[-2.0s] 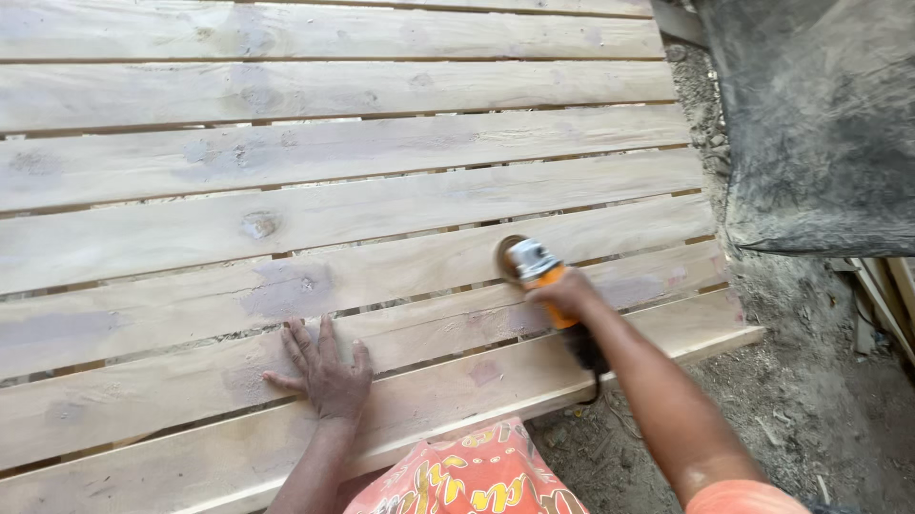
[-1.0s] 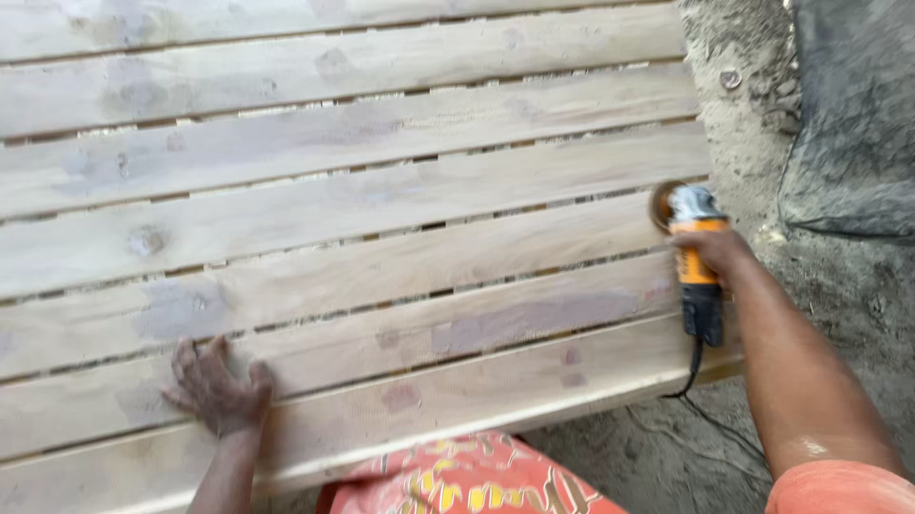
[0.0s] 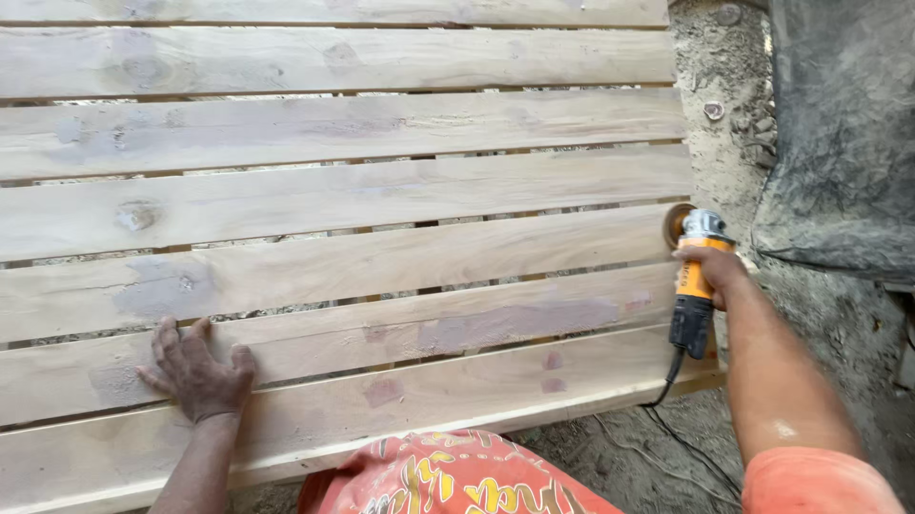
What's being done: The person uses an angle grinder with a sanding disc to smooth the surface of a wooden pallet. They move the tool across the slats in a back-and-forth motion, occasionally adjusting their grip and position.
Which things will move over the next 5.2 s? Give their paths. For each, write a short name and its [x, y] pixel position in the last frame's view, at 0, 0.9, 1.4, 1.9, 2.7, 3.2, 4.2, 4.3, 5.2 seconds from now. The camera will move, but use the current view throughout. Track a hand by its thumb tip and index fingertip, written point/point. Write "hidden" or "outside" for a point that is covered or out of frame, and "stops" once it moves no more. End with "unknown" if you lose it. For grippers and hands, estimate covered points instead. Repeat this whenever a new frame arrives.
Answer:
orange and black angle grinder: [696, 276] [309, 295] [148, 336] [359, 282] [155, 336] [172, 349] [331, 313] [283, 320] [327, 314]
left hand: [229, 344]/[201, 320] [274, 383]/[243, 320] [144, 405]/[82, 344] [290, 345]/[298, 271] [74, 420]/[65, 340] [60, 425]/[76, 346] [255, 349]/[288, 289] [195, 370]/[204, 299] [235, 368]/[268, 304]
right hand: [671, 256]/[678, 254] [323, 288]/[346, 283] [156, 331]/[177, 326] [387, 276]/[393, 273] [175, 330]/[207, 327] [210, 342]/[231, 334] [361, 297]/[364, 302] [324, 308]/[333, 309] [357, 306]/[367, 307]

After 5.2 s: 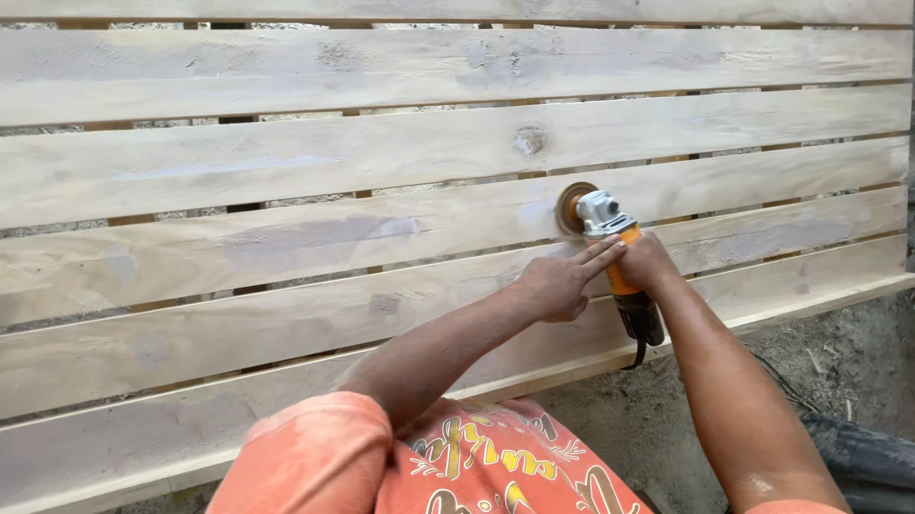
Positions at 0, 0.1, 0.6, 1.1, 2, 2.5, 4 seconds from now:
orange and black angle grinder: [622, 257] [636, 255] [542, 253] [456, 260] [580, 219] [326, 264] [580, 264]
left hand: [572, 300]/[622, 245] [591, 292]/[645, 240] [503, 316]/[530, 247] [433, 318]/[437, 247] [548, 259]/[578, 199] [329, 336]/[298, 265] [553, 310]/[581, 248]
right hand: [610, 251]/[612, 252] [629, 243]/[624, 248] [529, 254]/[532, 244] [431, 262]/[455, 243] [565, 210]/[573, 213] [315, 266]/[335, 250] [562, 252]/[565, 244]

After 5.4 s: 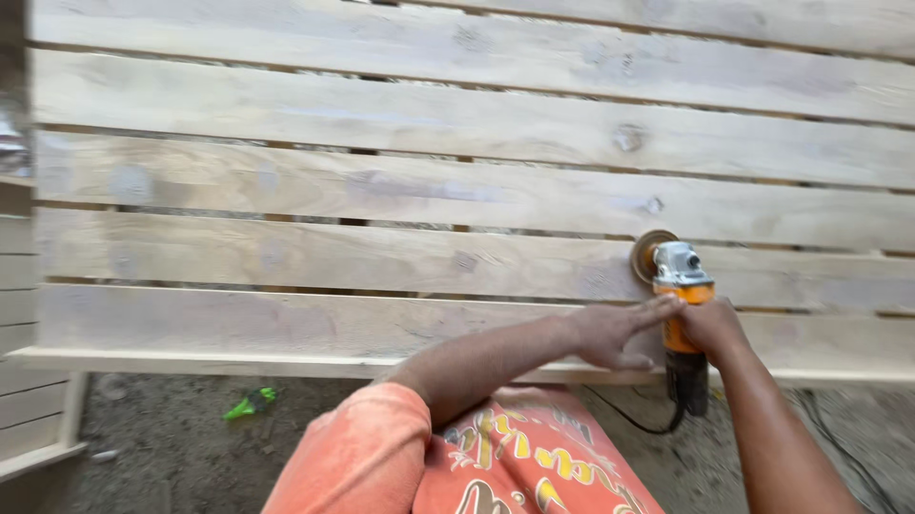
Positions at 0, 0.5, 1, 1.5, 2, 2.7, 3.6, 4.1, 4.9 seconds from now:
orange and black angle grinder: [683, 314] [556, 278] [333, 271] [367, 276] [572, 276] [246, 289] [273, 249] [242, 212] [382, 220]
left hand: [647, 362]/[684, 292] [523, 339]/[552, 277] [308, 346]/[292, 283] [331, 351]/[344, 281] [508, 299]/[565, 257] [176, 357]/[200, 285] [184, 283]/[214, 216] [163, 269]/[171, 188] [302, 275]/[330, 202]
right hand: [671, 296]/[675, 303] [548, 280]/[552, 272] [339, 276]/[365, 270] [364, 288]/[387, 286] [565, 270]/[570, 268] [240, 288]/[253, 277] [299, 237]/[308, 242] [262, 213]/[282, 219] [391, 225]/[402, 224]

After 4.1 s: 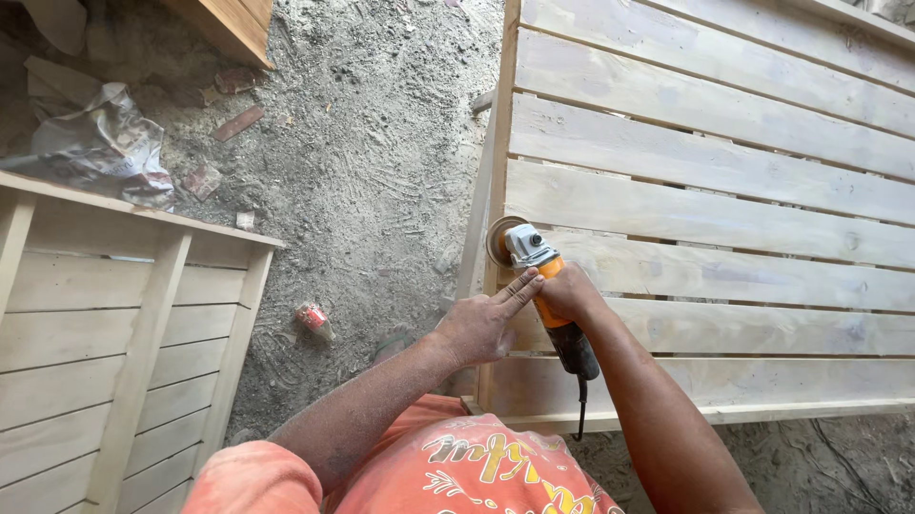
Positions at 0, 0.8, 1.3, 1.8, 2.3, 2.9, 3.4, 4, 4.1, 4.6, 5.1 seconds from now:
orange and black angle grinder: [548, 288] [646, 300] [556, 324] [577, 311] [698, 296] [667, 360] [575, 339] [678, 340] [696, 346] [640, 359] [545, 339]
left hand: [502, 338]/[539, 276] [598, 346]/[643, 291] [516, 375]/[544, 320] [528, 360]/[568, 302] [655, 339]/[706, 286] [627, 398]/[673, 351] [541, 482]/[534, 443] [624, 443]/[623, 412] [651, 442]/[653, 406] [619, 405]/[645, 364] [535, 402]/[532, 354]
right hand: [533, 283]/[540, 287] [624, 297]/[626, 296] [529, 319]/[552, 321] [552, 294]/[568, 297] [669, 290]/[673, 288] [647, 344]/[645, 342] [553, 352]/[565, 338] [656, 343]/[664, 336] [674, 345]/[683, 340] [617, 351]/[616, 345] [523, 337]/[535, 333]

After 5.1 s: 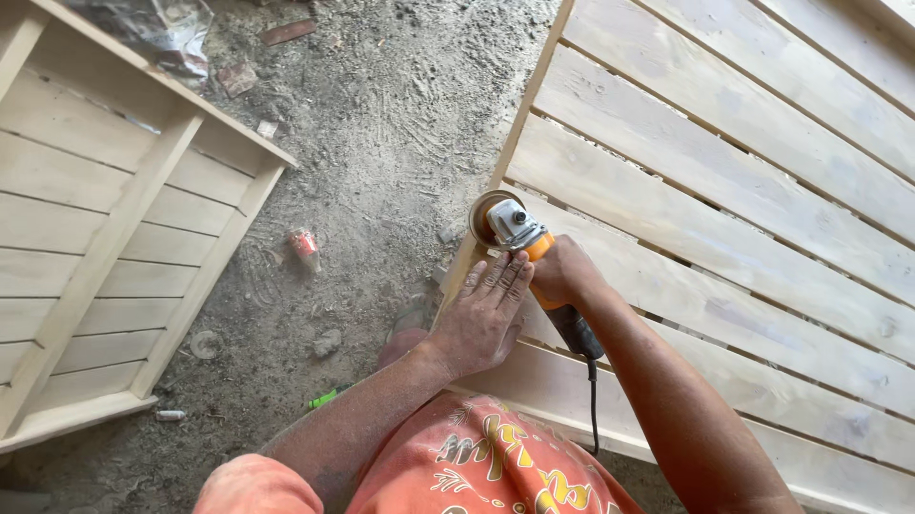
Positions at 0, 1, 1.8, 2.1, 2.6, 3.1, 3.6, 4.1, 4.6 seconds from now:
orange and black angle grinder: [542, 266] [725, 329] [661, 311] [705, 338] [600, 271] [698, 302] [775, 326] [753, 343] [637, 290]
left hand: [515, 323]/[526, 265] [675, 361]/[733, 316] [615, 361]/[654, 306] [654, 365]/[707, 324] [566, 320]/[596, 262] [646, 338]/[697, 292] [725, 363]/[784, 322] [715, 358]/[785, 324] [592, 336]/[642, 280]
right hand: [518, 265]/[532, 268] [695, 320]/[695, 322] [635, 312]/[639, 313] [681, 328]/[678, 326] [577, 268]/[590, 278] [667, 300]/[676, 305] [741, 322]/[748, 331] [720, 334]/[722, 334] [610, 282]/[623, 290]

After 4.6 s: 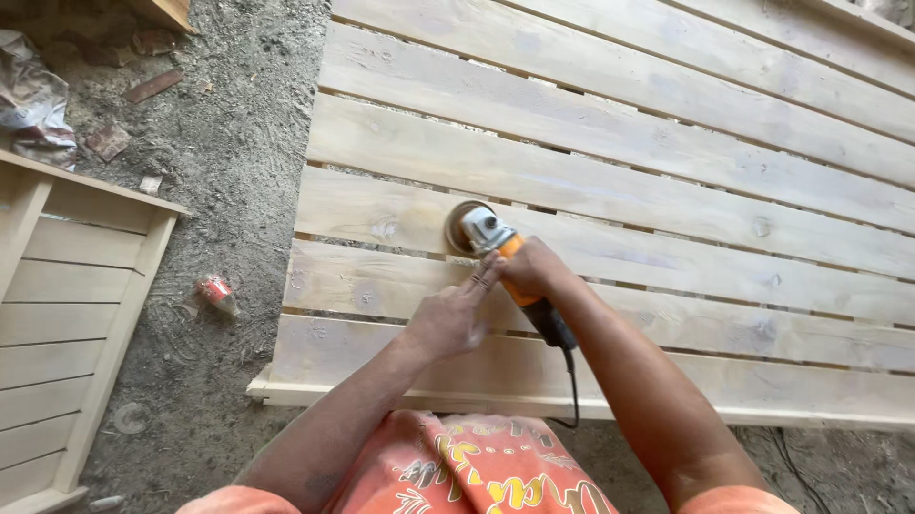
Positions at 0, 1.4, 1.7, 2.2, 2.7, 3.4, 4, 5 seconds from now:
orange and black angle grinder: [515, 267] [693, 299] [584, 306] [629, 305] [728, 306] [819, 314] [653, 310] [615, 326]
left hand: [475, 325]/[501, 259] [659, 330]/[701, 280] [555, 352]/[578, 291] [591, 355]/[620, 291] [685, 352]/[735, 296] [781, 320]/[845, 296] [615, 357]/[659, 300] [574, 367]/[614, 308]
right hand: [496, 265]/[514, 269] [669, 287]/[672, 293] [561, 307]/[567, 296] [602, 307]/[606, 295] [705, 306]/[700, 298] [806, 303]/[798, 303] [632, 306]/[630, 302] [600, 313]/[604, 318]

